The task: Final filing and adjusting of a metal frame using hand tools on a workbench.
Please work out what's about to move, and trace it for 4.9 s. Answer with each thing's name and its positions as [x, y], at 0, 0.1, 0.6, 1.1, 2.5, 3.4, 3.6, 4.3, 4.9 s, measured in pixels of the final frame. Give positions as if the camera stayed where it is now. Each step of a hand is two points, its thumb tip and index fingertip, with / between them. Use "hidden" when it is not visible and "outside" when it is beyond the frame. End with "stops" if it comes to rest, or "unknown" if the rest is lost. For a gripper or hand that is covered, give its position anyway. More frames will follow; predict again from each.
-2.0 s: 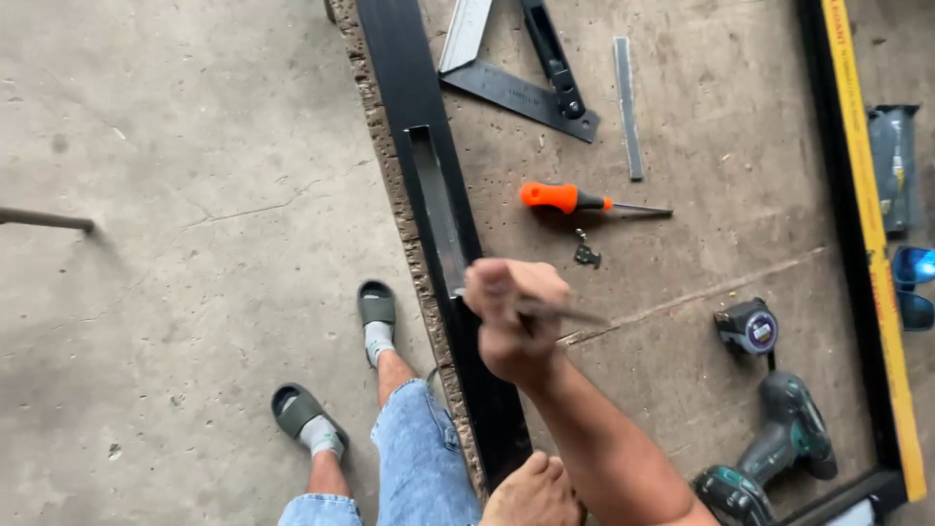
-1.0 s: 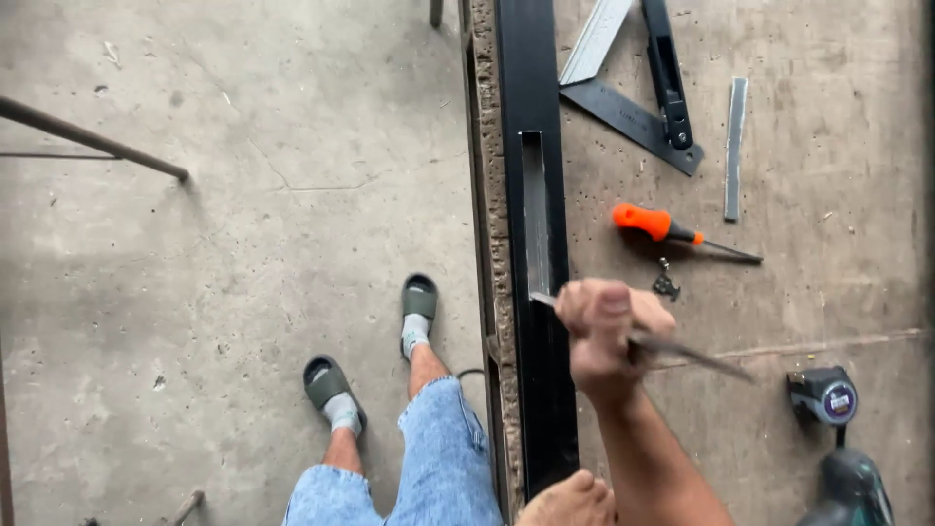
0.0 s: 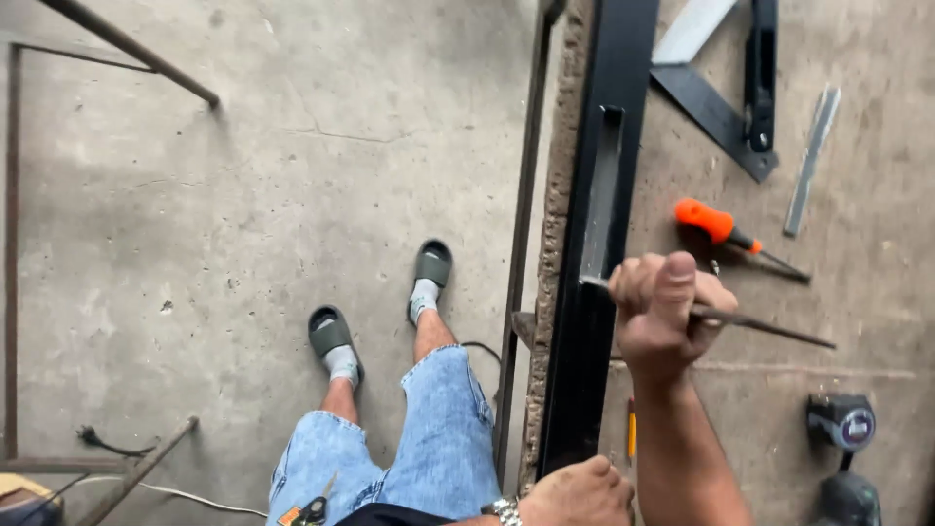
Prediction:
flat metal hand file: [695, 310] [709, 331] [736, 318] [775, 350] [719, 356] [768, 475] [815, 398] [633, 342] [702, 333]
left hand: [621, 513]/[606, 519] [606, 503]/[611, 499] [606, 498]/[606, 500] [609, 514]/[600, 510] [614, 518]/[607, 515] [622, 42]/outside [665, 11]/outside [664, 13]/outside [664, 13]/outside
right hand: [682, 260]/[667, 309] [711, 283]/[665, 327] [748, 268]/[687, 322] [759, 305]/[719, 338] [733, 313]/[678, 347] outside/[732, 432] [894, 456]/[799, 407] [632, 349]/[618, 309] [673, 290]/[633, 277]

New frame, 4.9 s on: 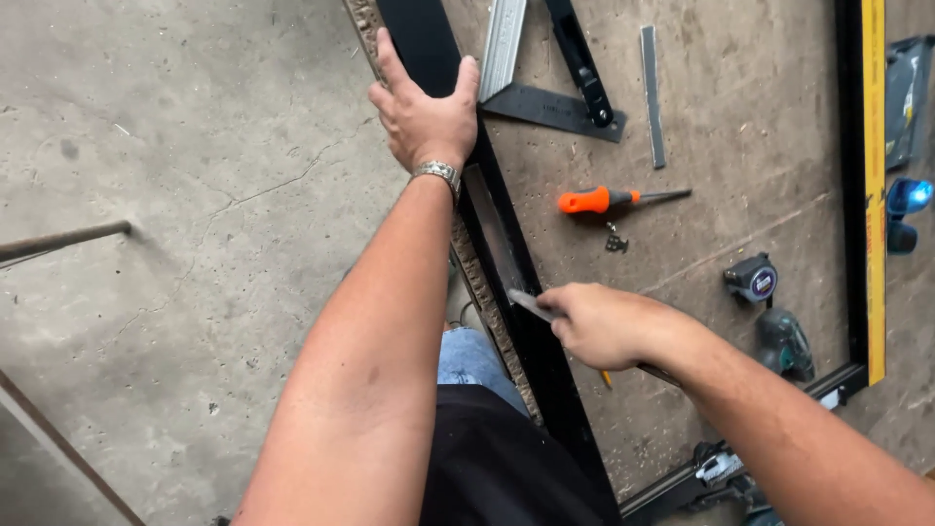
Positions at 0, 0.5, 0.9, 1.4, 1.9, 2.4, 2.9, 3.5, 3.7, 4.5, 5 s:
flat metal hand file: [590, 336] [573, 367] [573, 352] [585, 361] [592, 354] [590, 351] [587, 337] [594, 349] [625, 345] [545, 330] [539, 311]
right hand: [558, 321]/[536, 302] [551, 342]/[538, 348] [553, 344]/[535, 339] [565, 341]/[547, 350] [564, 337]/[553, 351] [565, 338]/[540, 333] [563, 322]/[537, 316] [571, 329]/[544, 319] [608, 354]/[573, 297] [541, 340]/[535, 309] [539, 326]/[532, 293]

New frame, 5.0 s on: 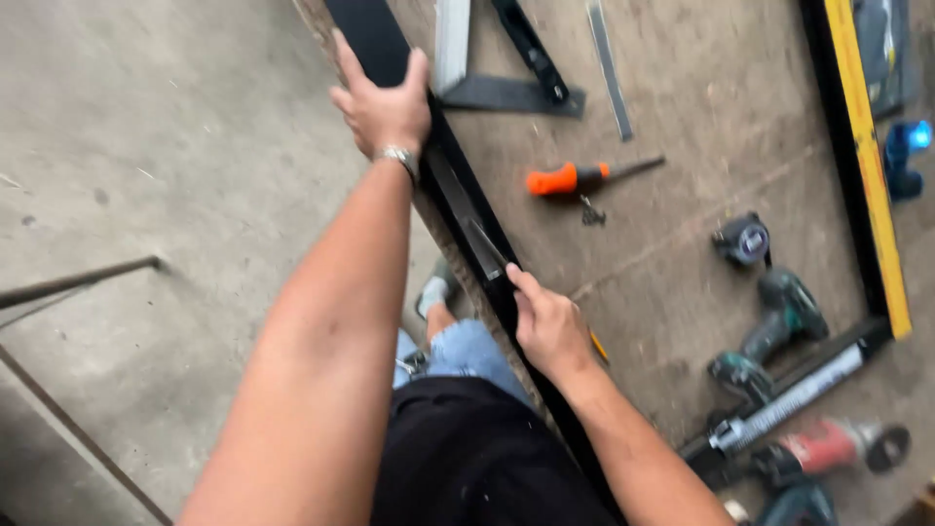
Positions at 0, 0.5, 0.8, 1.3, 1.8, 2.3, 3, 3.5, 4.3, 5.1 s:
flat metal hand file: [520, 283] [518, 276] [520, 283] [521, 277] [511, 318] [492, 301] [480, 283] [486, 301] [498, 328] [624, 304]
left hand: [418, 54]/[334, 35] [424, 54]/[339, 34] [420, 55]/[335, 38] [418, 49]/[334, 31] [404, 41]/[334, 34] [405, 39]/[336, 32] [407, 43]/[337, 33] [403, 44]/[336, 35] [408, 61]/[340, 52] [406, 43]/[339, 33]
right hand: [521, 298]/[511, 267] [525, 293]/[509, 261] [529, 303]/[514, 269] [525, 292]/[512, 262] [509, 338]/[507, 295] [485, 311]/[486, 277] [471, 290]/[473, 251] [478, 309]/[480, 269] [488, 336]/[491, 298] [627, 301]/[606, 263]

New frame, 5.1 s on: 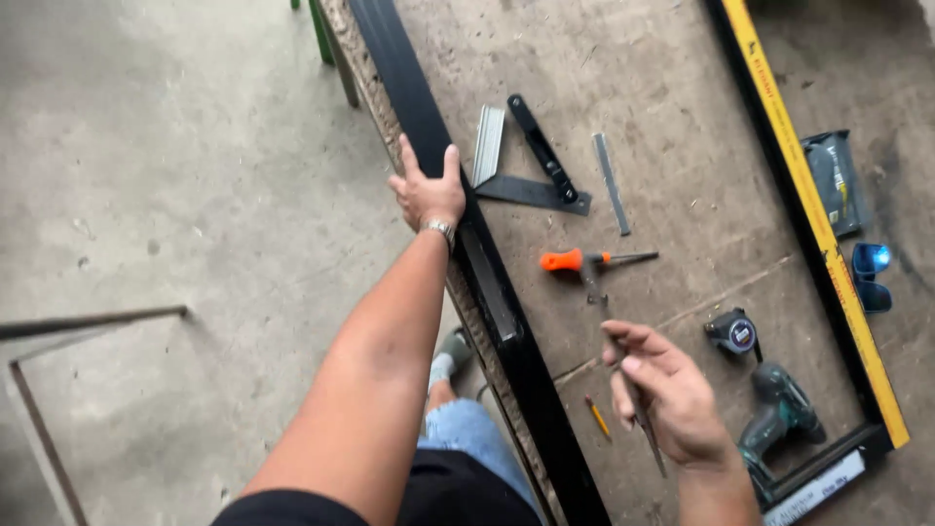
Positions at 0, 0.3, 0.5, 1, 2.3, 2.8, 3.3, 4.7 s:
flat metal hand file: [622, 365] [564, 367] [575, 361] hidden [499, 331] [467, 291] [472, 266] [467, 268]
left hand: [452, 147]/[401, 137] [449, 147]/[398, 137] [450, 147]/[400, 137] [449, 143]/[400, 133] [464, 227]/[476, 193] [442, 223]/[481, 213] [441, 226]/[480, 223] [441, 226]/[485, 215]
right hand: [625, 363]/[607, 329] [571, 389]/[560, 339] [572, 375]/[554, 342] [550, 353]/[545, 327] [501, 325]/[488, 323] [467, 254]/[468, 259] [467, 238]/[465, 233] [473, 243]/[463, 231]

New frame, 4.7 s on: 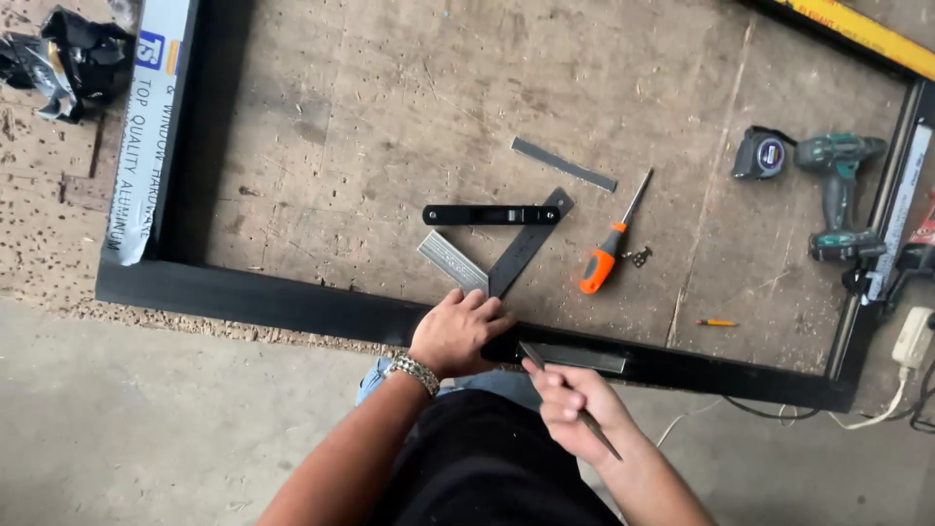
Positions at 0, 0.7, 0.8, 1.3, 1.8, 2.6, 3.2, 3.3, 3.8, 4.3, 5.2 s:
flat metal hand file: [567, 397] [568, 402] [566, 404] [564, 411] [594, 420] [788, 376] [748, 415] [785, 440] [620, 337] [639, 364] [675, 414]
left hand: [501, 366]/[515, 316] [500, 366]/[516, 318] [498, 365]/[515, 318] [507, 363]/[515, 311] [511, 370]/[515, 314] [463, 337]/[412, 374] [524, 525]/outside [499, 521]/[498, 521] [201, 235]/[134, 230] [201, 175]/[123, 196] [513, 328]/[521, 288]
right hand: [545, 368]/[528, 366] [544, 370]/[529, 366] [545, 371]/[528, 367] [543, 373]/[528, 369] [597, 415]/[582, 412] [776, 402]/[730, 376] [747, 418]/[730, 419] [794, 450]/[761, 441] [636, 380]/[627, 348] unknown

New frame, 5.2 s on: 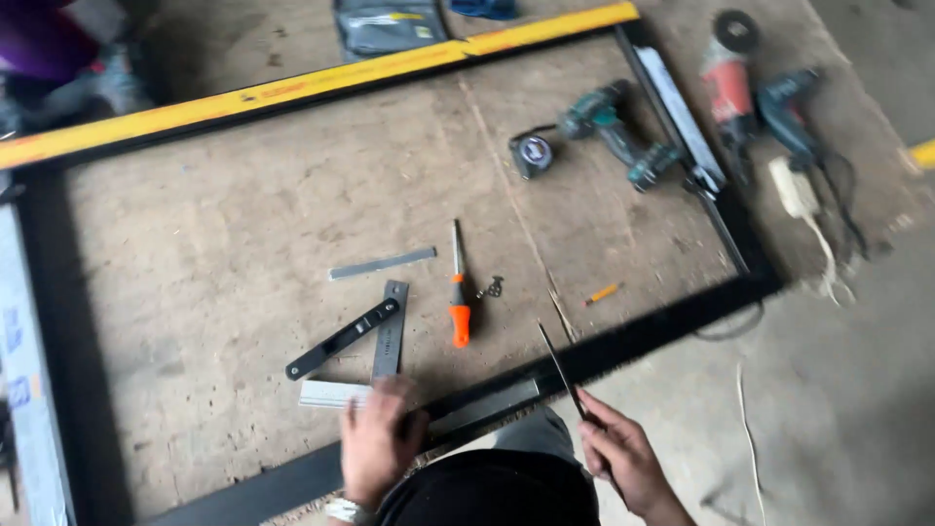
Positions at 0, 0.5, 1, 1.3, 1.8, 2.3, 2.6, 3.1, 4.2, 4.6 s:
flat metal hand file: [579, 403] [602, 355] [562, 359] [519, 366] [543, 390] [560, 386] [571, 385] [573, 400] [568, 412] [569, 407]
left hand: [408, 415]/[393, 379] [350, 442]/[324, 491] [355, 452]/[359, 488] [355, 452]/[360, 488] [356, 457]/[356, 490] [358, 460]/[354, 487] [357, 455]/[356, 487] [360, 459]/[355, 487] stops
right hand: [584, 426]/[580, 385] [610, 355]/[582, 363] [565, 374]/[550, 377] [537, 381]/[526, 374] [557, 398]/[537, 387] [571, 387]/[560, 385] [577, 379]/[563, 378] [589, 407]/[569, 394] [583, 430]/[564, 402] [582, 427]/[561, 403]

